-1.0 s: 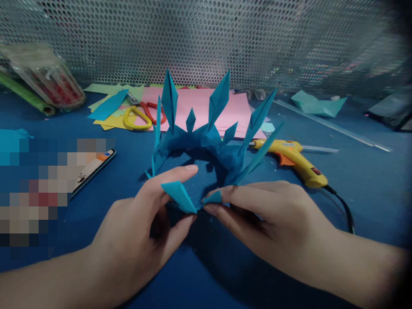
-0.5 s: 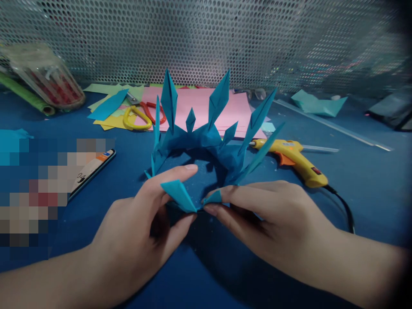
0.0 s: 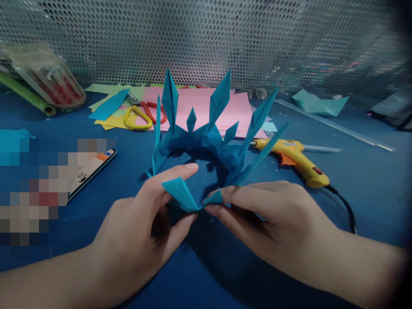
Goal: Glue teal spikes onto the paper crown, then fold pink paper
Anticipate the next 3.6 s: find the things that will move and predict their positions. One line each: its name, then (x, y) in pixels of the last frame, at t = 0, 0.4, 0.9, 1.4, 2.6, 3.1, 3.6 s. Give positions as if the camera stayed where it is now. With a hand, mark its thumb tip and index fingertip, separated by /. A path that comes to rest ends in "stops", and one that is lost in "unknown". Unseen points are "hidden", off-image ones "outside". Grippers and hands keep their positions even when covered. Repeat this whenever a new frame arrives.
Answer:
teal paper crown: (203, 154) (204, 154) (203, 155) (203, 154) (201, 161) (188, 166) (187, 165)
left hand: (188, 206)/(189, 170) (186, 205)/(191, 170) (186, 204)/(192, 172) (185, 207)/(194, 172) (179, 215)/(204, 181) (181, 218)/(201, 182) (179, 222)/(201, 181)
right hand: (215, 202)/(220, 221) (215, 203)/(222, 222) (216, 205)/(205, 206) (214, 204)/(208, 213) (281, 276)/(254, 272) unknown

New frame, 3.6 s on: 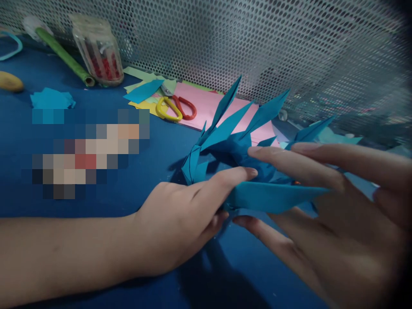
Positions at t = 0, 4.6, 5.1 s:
teal paper crown: (233, 157) (249, 153) (250, 154)
left hand: (211, 207)/(248, 173) (235, 207)/(271, 171) (232, 207)/(277, 157)

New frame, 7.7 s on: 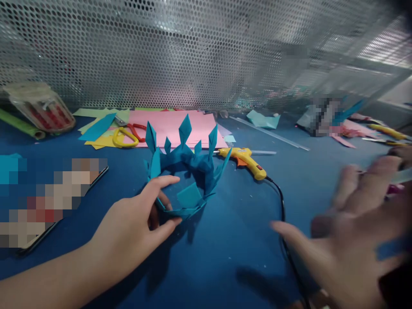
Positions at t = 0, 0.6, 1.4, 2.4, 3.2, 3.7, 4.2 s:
teal paper crown: (184, 172) (185, 147) (197, 133) (240, 68) (150, 81) (161, 98) hidden
yellow hot glue gun: (245, 160) (245, 160) (245, 160) (245, 160) (245, 160) (267, 153) hidden
left hand: (172, 214)/(178, 181) (169, 186)/(149, 151) (165, 146)/(167, 133) (193, 133)/(164, 84) (116, 87)/(112, 74) (155, 106)/(150, 100) unknown
right hand: (262, 214)/(384, 175) (305, 213)/(296, 214) unknown

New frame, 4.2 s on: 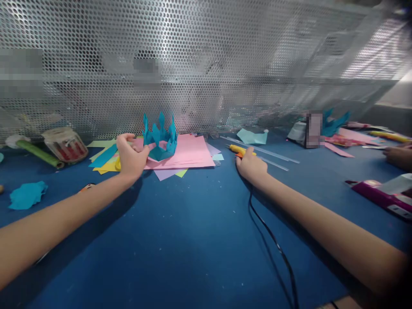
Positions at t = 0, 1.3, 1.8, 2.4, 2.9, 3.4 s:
pink paper sheet: (183, 152) (183, 153) (188, 173) (172, 213) (168, 206) (168, 207)

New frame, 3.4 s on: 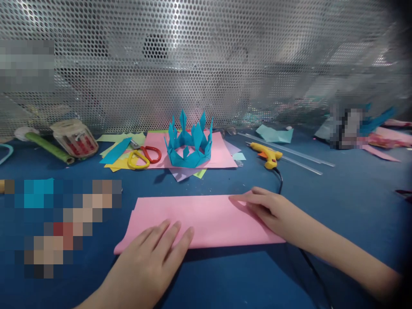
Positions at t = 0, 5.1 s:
pink paper sheet: (203, 221) (208, 249)
right hand: (250, 200)/(229, 200) (264, 217)/(249, 205)

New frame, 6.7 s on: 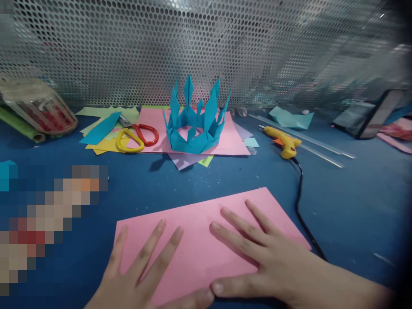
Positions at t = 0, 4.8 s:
pink paper sheet: (206, 247) (199, 238)
left hand: (179, 292)/(211, 292) (189, 195)/(198, 189)
right hand: outside/(213, 290) (215, 152)/(211, 143)

